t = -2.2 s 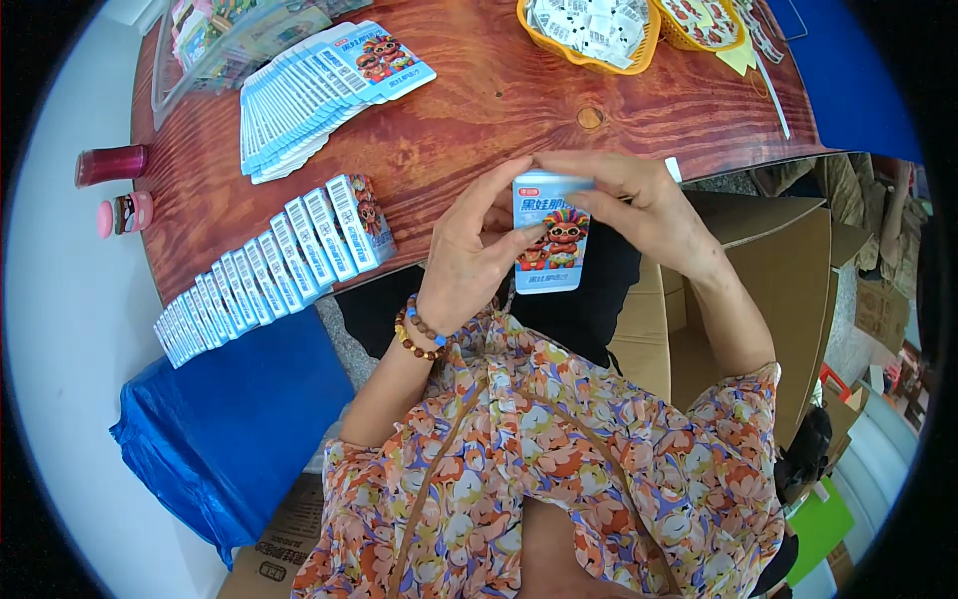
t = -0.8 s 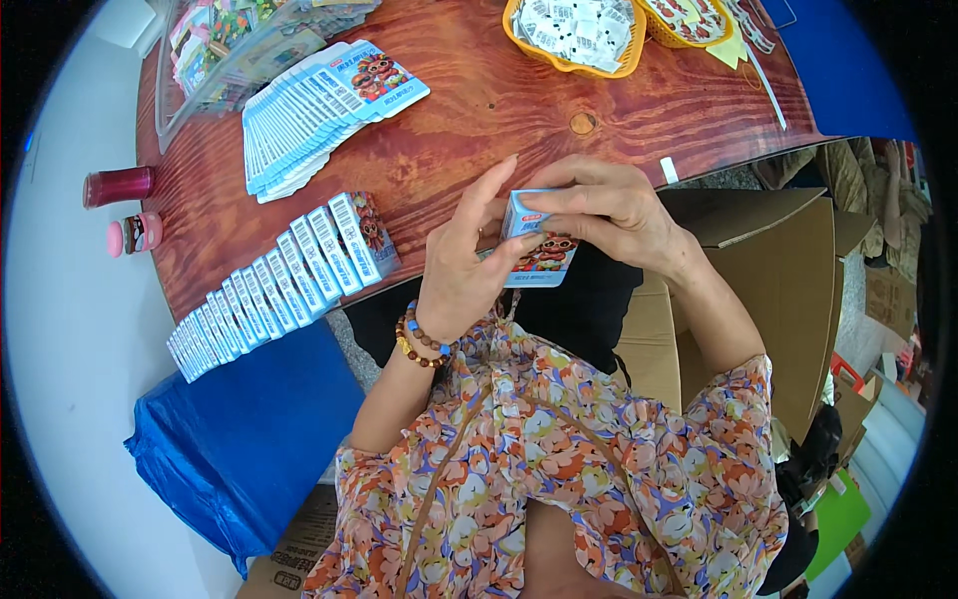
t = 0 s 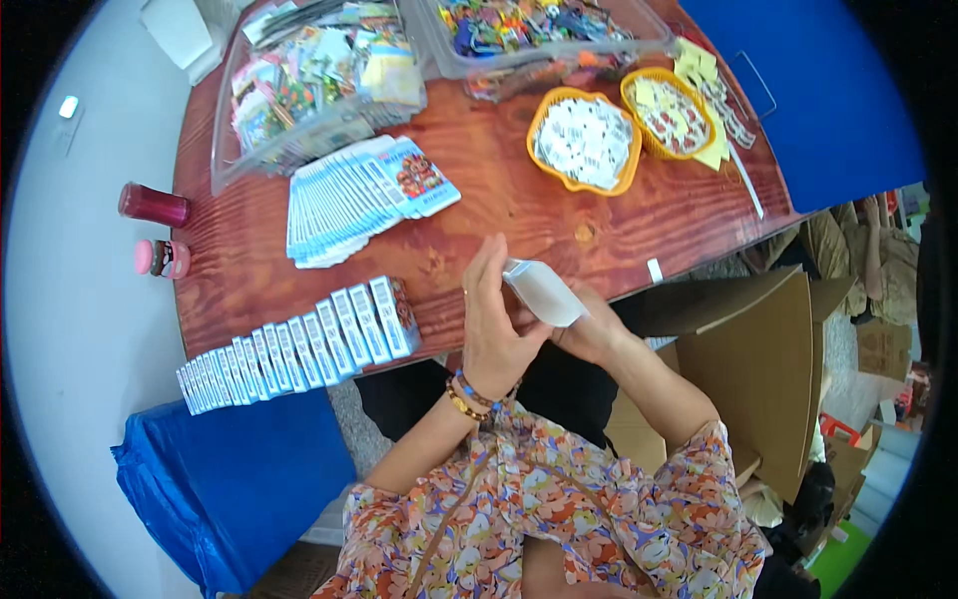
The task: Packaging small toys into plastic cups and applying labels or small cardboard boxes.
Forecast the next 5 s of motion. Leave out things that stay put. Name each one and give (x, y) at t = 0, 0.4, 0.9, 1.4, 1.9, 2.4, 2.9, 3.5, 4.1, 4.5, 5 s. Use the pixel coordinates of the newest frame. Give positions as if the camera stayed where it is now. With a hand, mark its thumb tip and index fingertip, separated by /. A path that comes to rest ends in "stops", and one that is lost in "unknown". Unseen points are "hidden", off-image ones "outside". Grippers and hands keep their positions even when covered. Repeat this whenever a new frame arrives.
blue cartoon-printed cardboard box: (542, 297) (507, 277) (503, 281) (497, 280) (494, 268) (494, 254) (503, 260) (494, 252) (494, 270) stops
yellow scalloped card: (392, 72) (392, 72) (392, 72) (395, 69) (404, 92) (511, 237) (518, 250) (503, 261) (491, 270) (486, 265) hidden
left hand: (558, 317)/(494, 238) (529, 301)/(478, 248) (528, 306)/(474, 247) (523, 303)/(467, 247) (516, 292)/(458, 242) (515, 275)/(458, 222) (516, 284)/(470, 223) (513, 278)/(461, 224) (512, 295)/(459, 235) stops
right hand: (538, 281)/(518, 279) (445, 90)/(447, 78) (405, 71)/(399, 47) (411, 77)/(400, 54) (422, 66)/(445, 66) (534, 210)/(545, 215) (511, 221)/(522, 219) (587, 93)/(592, 93) (506, 9)/(511, 9) outside outside

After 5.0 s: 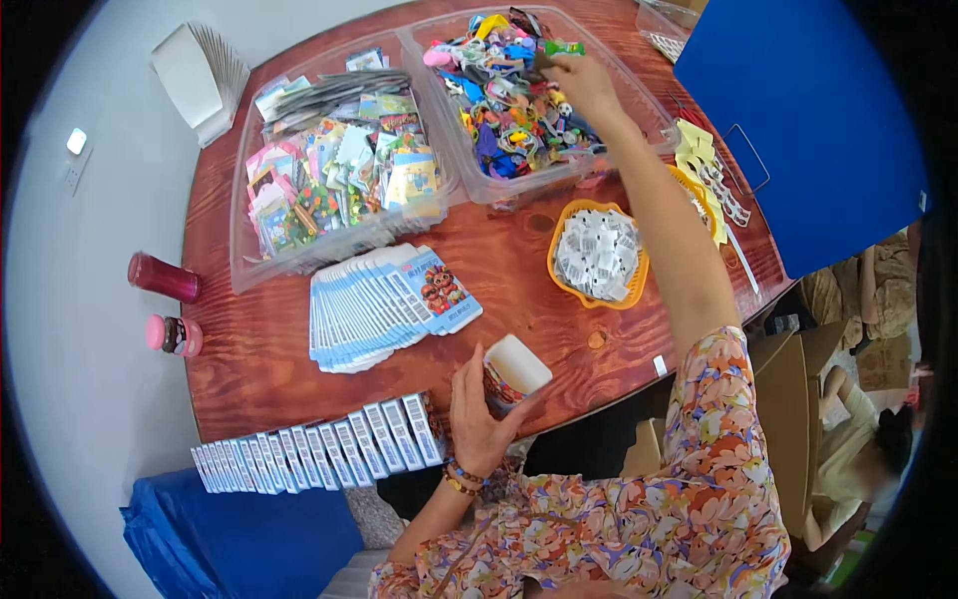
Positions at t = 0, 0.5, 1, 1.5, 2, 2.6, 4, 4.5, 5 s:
blue cartoon-printed cardboard box: (512, 376) (520, 360) (524, 367) (518, 370) (520, 366) (517, 364) (518, 368) (538, 360) (534, 354)
olive green toy: (542, 64) (544, 305) (529, 349) (526, 360) (522, 356) (530, 364) (524, 373) (543, 365) (538, 359)
left hand: (530, 393)/(478, 344) (544, 380)/(487, 330) (537, 385)/(493, 336) (532, 390)/(487, 338) (543, 387)/(490, 335) (531, 384)/(485, 332) (538, 390)/(491, 339) (552, 382)/(508, 328) (549, 377)/(505, 325)
right hand: (549, 77)/(543, 69) (543, 317)/(542, 310) (554, 359)/(552, 348) (545, 370)/(526, 354) (547, 353)/(510, 335) (546, 337)/(510, 320) (605, 250)/(605, 238) (612, 230)/(607, 223) (598, 238)/(598, 233)

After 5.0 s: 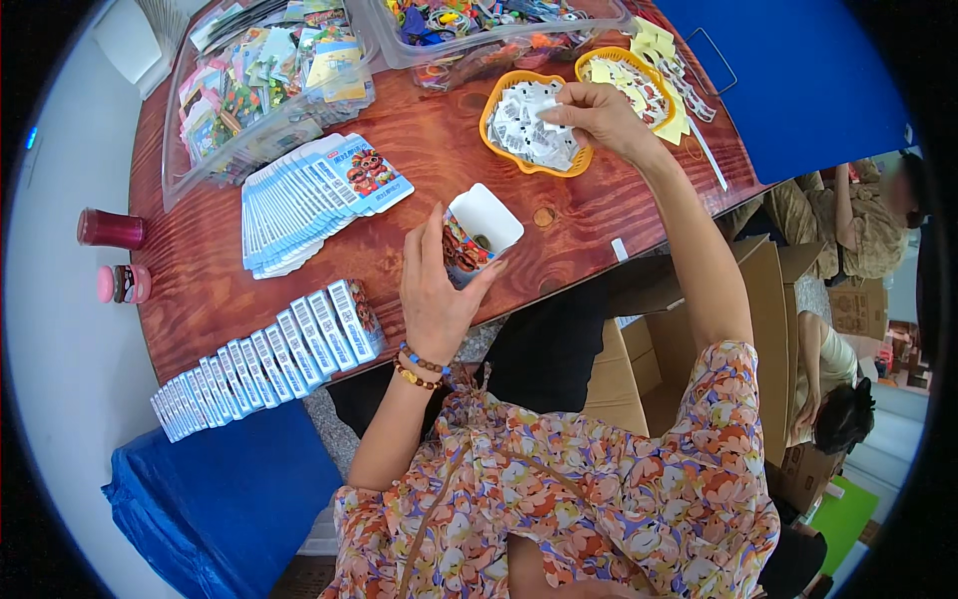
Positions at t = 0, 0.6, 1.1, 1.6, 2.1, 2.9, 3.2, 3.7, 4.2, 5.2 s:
blue cartoon-printed cardboard box: (476, 237) (478, 216) (477, 219) (457, 228) (473, 230) (470, 227) (473, 229) (467, 239) (477, 240) (467, 242)
olive green toy: (481, 243) hidden hidden hidden hidden (476, 228) (482, 222) (471, 231) (482, 237) hidden
small white sachet: (549, 115) (517, 170) (496, 212) (462, 228) (471, 229) hidden hidden hidden hidden hidden
small sticker label: hidden hidden hidden hidden (629, 85) (512, 231) (518, 230) (518, 224) (509, 213) hidden
left hand: (496, 264)/(441, 204) (500, 246)/(440, 189) (502, 245)/(443, 187) (484, 250)/(427, 202) (491, 256)/(435, 206) (498, 247)/(425, 209) (483, 254)/(433, 208) (457, 267)/(421, 234) (466, 273)/(434, 250) (456, 268)/(438, 234)
right hand: (544, 115)/(544, 112) (521, 161)/(516, 160) (504, 190)/(510, 187) (623, 101)/(637, 100) (624, 84)/(624, 77) (499, 245)/(508, 211) (504, 236)/(508, 203) (528, 225)/(528, 213) (529, 214)/(521, 196) (494, 243)/(484, 212)

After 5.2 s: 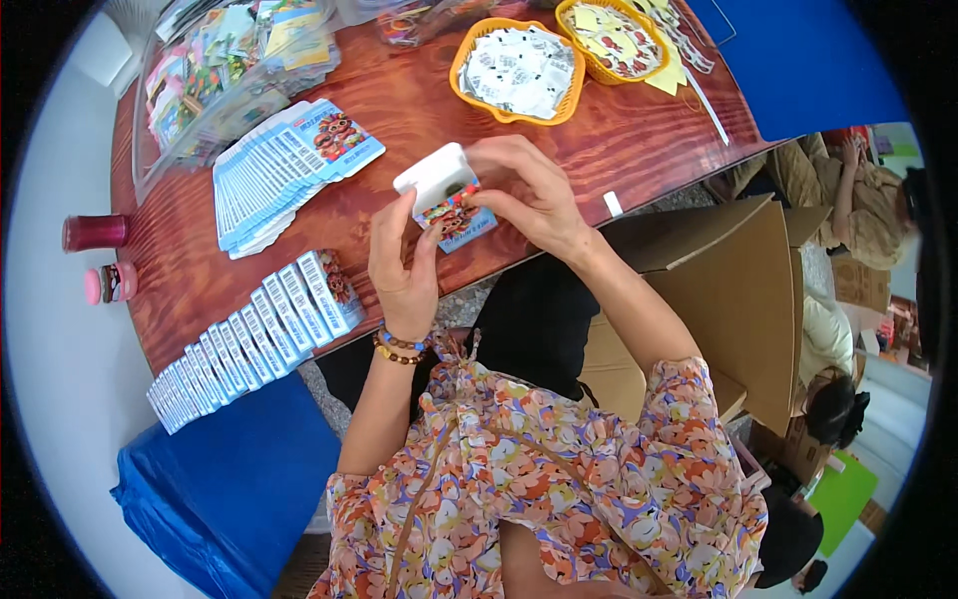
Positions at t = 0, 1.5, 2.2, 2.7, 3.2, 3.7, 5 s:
blue cartoon-printed cardboard box: (449, 201) (492, 233) (487, 233) (491, 230) (491, 229) (491, 226) (407, 260)
left hand: (440, 229)/(417, 193) (465, 247)/(442, 211) (460, 244)/(456, 187) (464, 237)/(463, 185) (464, 236)/(472, 193) (464, 234)/(469, 184) (389, 235)/(376, 216)
right hand: (479, 201)/(466, 168) (519, 220)/(495, 204) (521, 222)/(491, 204) (534, 228)/(494, 206) (536, 221)/(488, 202) (522, 222)/(500, 188) (430, 242)/(413, 200)

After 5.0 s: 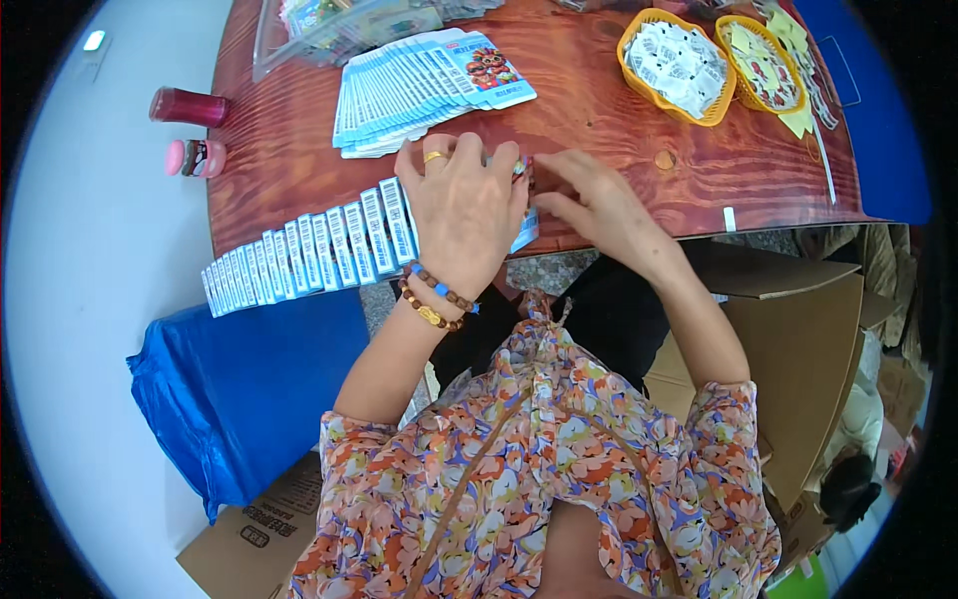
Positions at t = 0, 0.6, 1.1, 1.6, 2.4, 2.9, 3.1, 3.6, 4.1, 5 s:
blue cartoon-printed cardboard box: (522, 210) (484, 213) (463, 212) (456, 218) (418, 227) (407, 237) stops
row of packed blue boxes: (337, 247) (337, 247) (323, 243) (320, 245) (307, 248) (301, 261) stops
left hand: (517, 179)/(509, 157) (239, 308)/(222, 313) (209, 293)/(220, 280) (216, 287)/(218, 277) (210, 291)/(210, 283) (200, 302)/(191, 305) (237, 246)/(219, 226) (391, 235)/(384, 192) (327, 197)/(319, 175) (422, 212)/(407, 152)
right hand: (551, 199)/(544, 154) (512, 238)/(493, 171) (479, 247)/(467, 181) (469, 253)/(466, 195) (448, 253)/(436, 201) (451, 239)/(444, 198) (453, 227)/(453, 191) (437, 245)/(430, 207) (463, 235)/(455, 204) (539, 114)/(524, 83)

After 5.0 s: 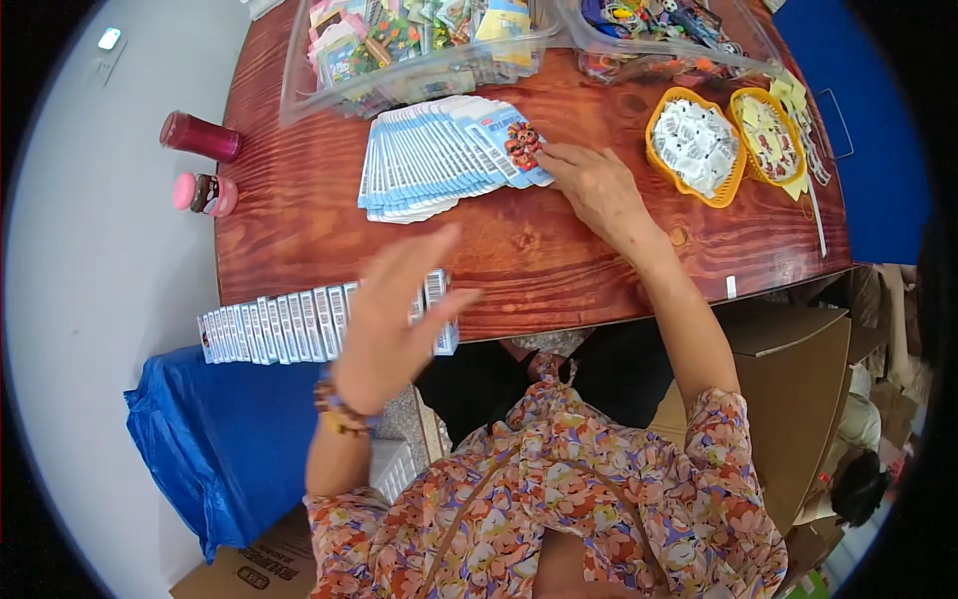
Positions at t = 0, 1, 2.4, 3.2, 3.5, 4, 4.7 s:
blue cartoon-printed cardboard box: (521, 147) (606, 259) (608, 294) (607, 328) (608, 325) (608, 327) (616, 330)
left hand: (460, 289)/(447, 229) (597, 302)/(571, 222) (591, 309)/(584, 249) (593, 325)/(589, 273) (595, 320)/(582, 264) (598, 326)/(597, 259) (604, 333)/(601, 257)
right hand: (560, 184)/(547, 153) (617, 242)/(616, 241) (633, 291)/(631, 269) (633, 282)/(616, 274) (636, 280)/(621, 267) (640, 287)/(623, 266) (650, 295)/(633, 281)

